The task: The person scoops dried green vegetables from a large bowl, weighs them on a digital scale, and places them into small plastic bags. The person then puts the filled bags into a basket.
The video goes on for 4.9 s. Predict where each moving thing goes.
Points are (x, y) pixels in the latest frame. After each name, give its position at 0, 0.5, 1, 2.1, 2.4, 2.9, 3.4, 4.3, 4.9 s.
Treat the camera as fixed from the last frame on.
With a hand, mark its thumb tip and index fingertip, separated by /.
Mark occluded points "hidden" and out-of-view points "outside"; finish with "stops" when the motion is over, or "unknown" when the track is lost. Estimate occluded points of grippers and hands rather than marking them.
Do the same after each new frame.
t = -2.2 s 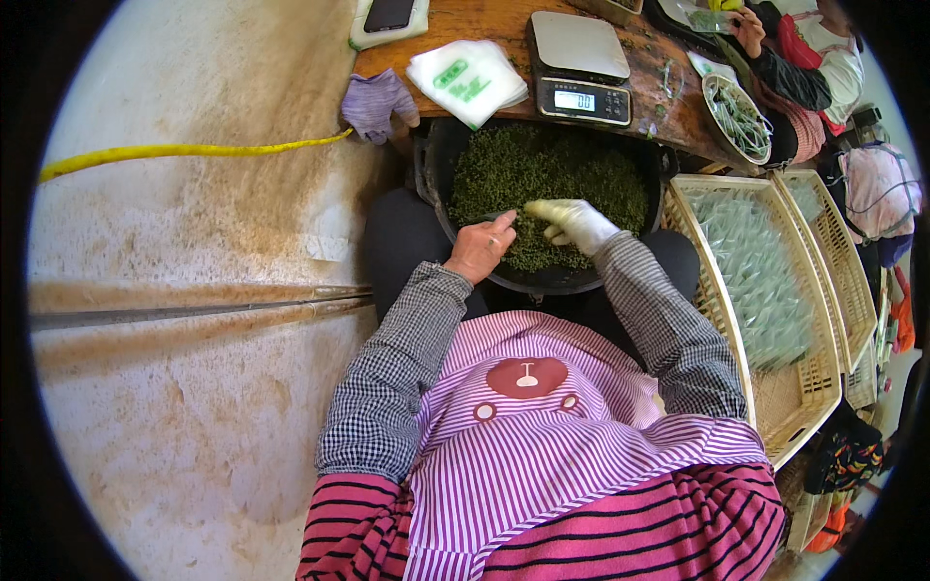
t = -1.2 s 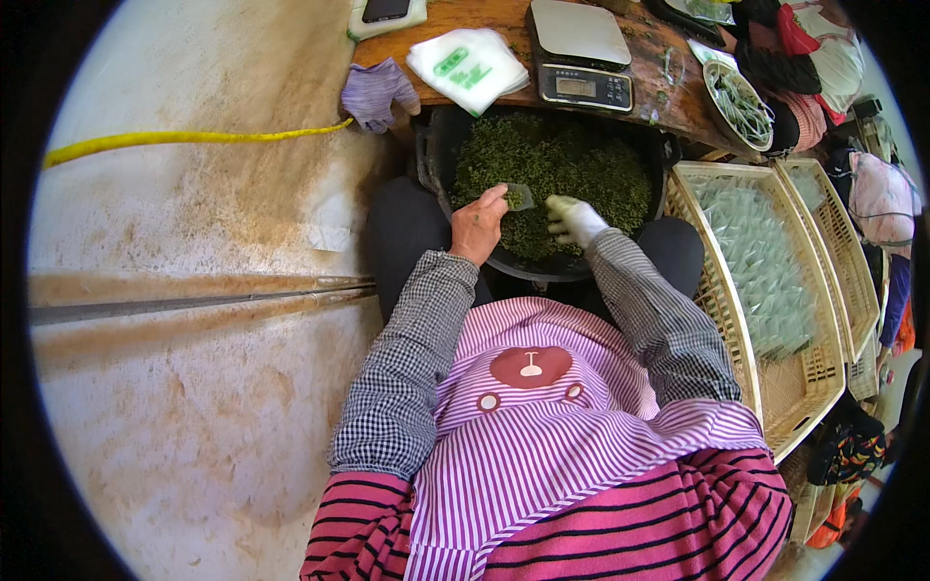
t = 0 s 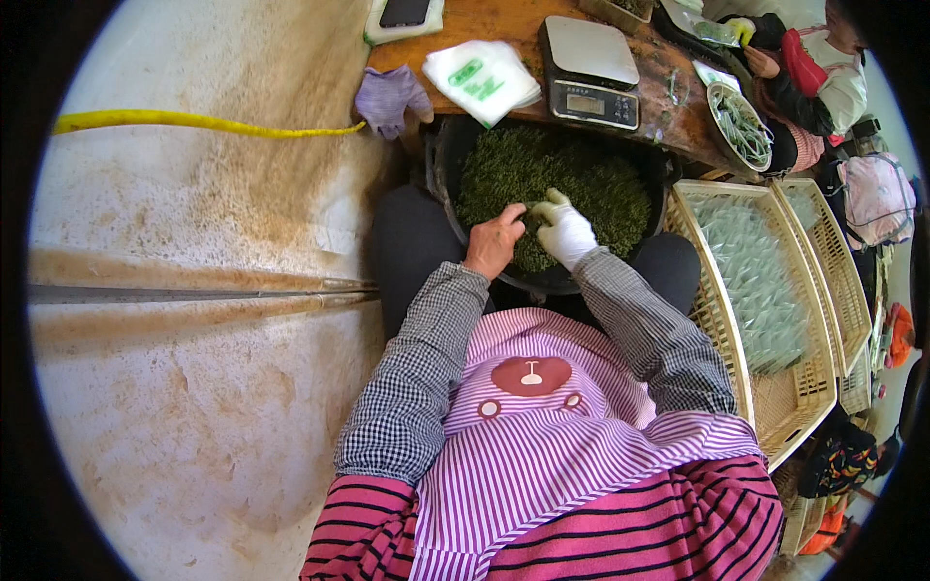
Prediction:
small clear plastic bag: (525, 222) (527, 205) (525, 214) (531, 221) (578, 148) (607, 51) stops
clump of green vegetables: hidden hidden (553, 199) (529, 212) (605, 155) (609, 74) stops
left hand: (515, 231)/(516, 230) (517, 222)/(515, 220) (516, 227)/(518, 224) (525, 235)/(528, 226) (529, 232)/(528, 211) (519, 226)/(516, 212) (548, 101)/(539, 95) (591, 103)/(599, 116) (556, 191)/(562, 194)
right hand: (547, 226)/(538, 207) (506, 259)/(524, 241) (550, 220)/(549, 201) (537, 214)/(537, 197) (616, 150)/(619, 129) (643, 107)/(648, 96) (594, 155)/(615, 131) (628, 154)/(640, 146) (618, 143)/(627, 136)

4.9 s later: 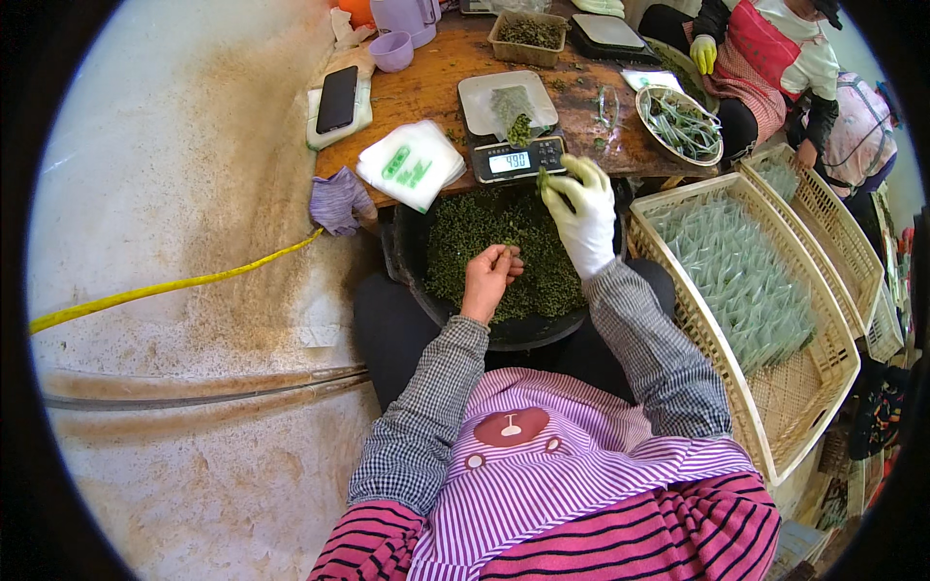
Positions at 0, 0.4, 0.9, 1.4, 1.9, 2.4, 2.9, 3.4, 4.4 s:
small clear plastic bag: (511, 109) (511, 109) (511, 109) (511, 109) (511, 109) (511, 109) (511, 109) (511, 109) (533, 244)
clump of green vegetables: (520, 131) (520, 131) (520, 131) (520, 131) (520, 131) (520, 131) (520, 131) (520, 131) (533, 253)
left hand: (507, 251)/(516, 251) (508, 264)/(516, 263) (518, 268)/(524, 268) (523, 288)/(516, 274) (508, 131)/(515, 138) (518, 121)/(513, 137) (517, 162)/(527, 187) (520, 252)/(528, 248) (508, 231)/(515, 223)
right hand: (547, 192)/(554, 181) (517, 132)/(526, 111) (536, 263)/(530, 245) (542, 273)/(543, 259) (516, 137)/(539, 135) (526, 144)/(538, 140) (551, 216)/(553, 213) (535, 266)/(536, 250) (549, 227)/(553, 225)

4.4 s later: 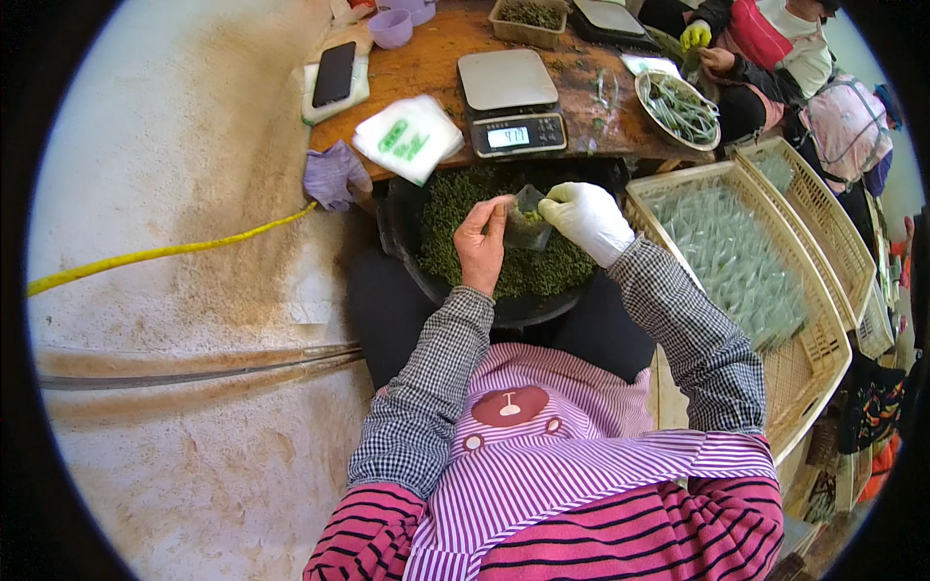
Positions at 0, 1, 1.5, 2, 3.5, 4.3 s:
small clear plastic bag: (527, 219) (556, 266) (639, 244) (737, 313) (727, 348) hidden
clump of green vegetables: (527, 228) hidden hidden (728, 321) hidden hidden
left hand: (502, 206)/(509, 199) (560, 246)/(567, 251) (635, 212)/(643, 220) (726, 272)/(729, 252) (645, 301)/(648, 299) (606, 284)/(611, 282)
right hand: (544, 202)/(548, 202) (547, 295)/(547, 285) (653, 281)/(673, 245) (755, 325)/(763, 297) (736, 348)/(719, 362) (735, 307)/(726, 303)

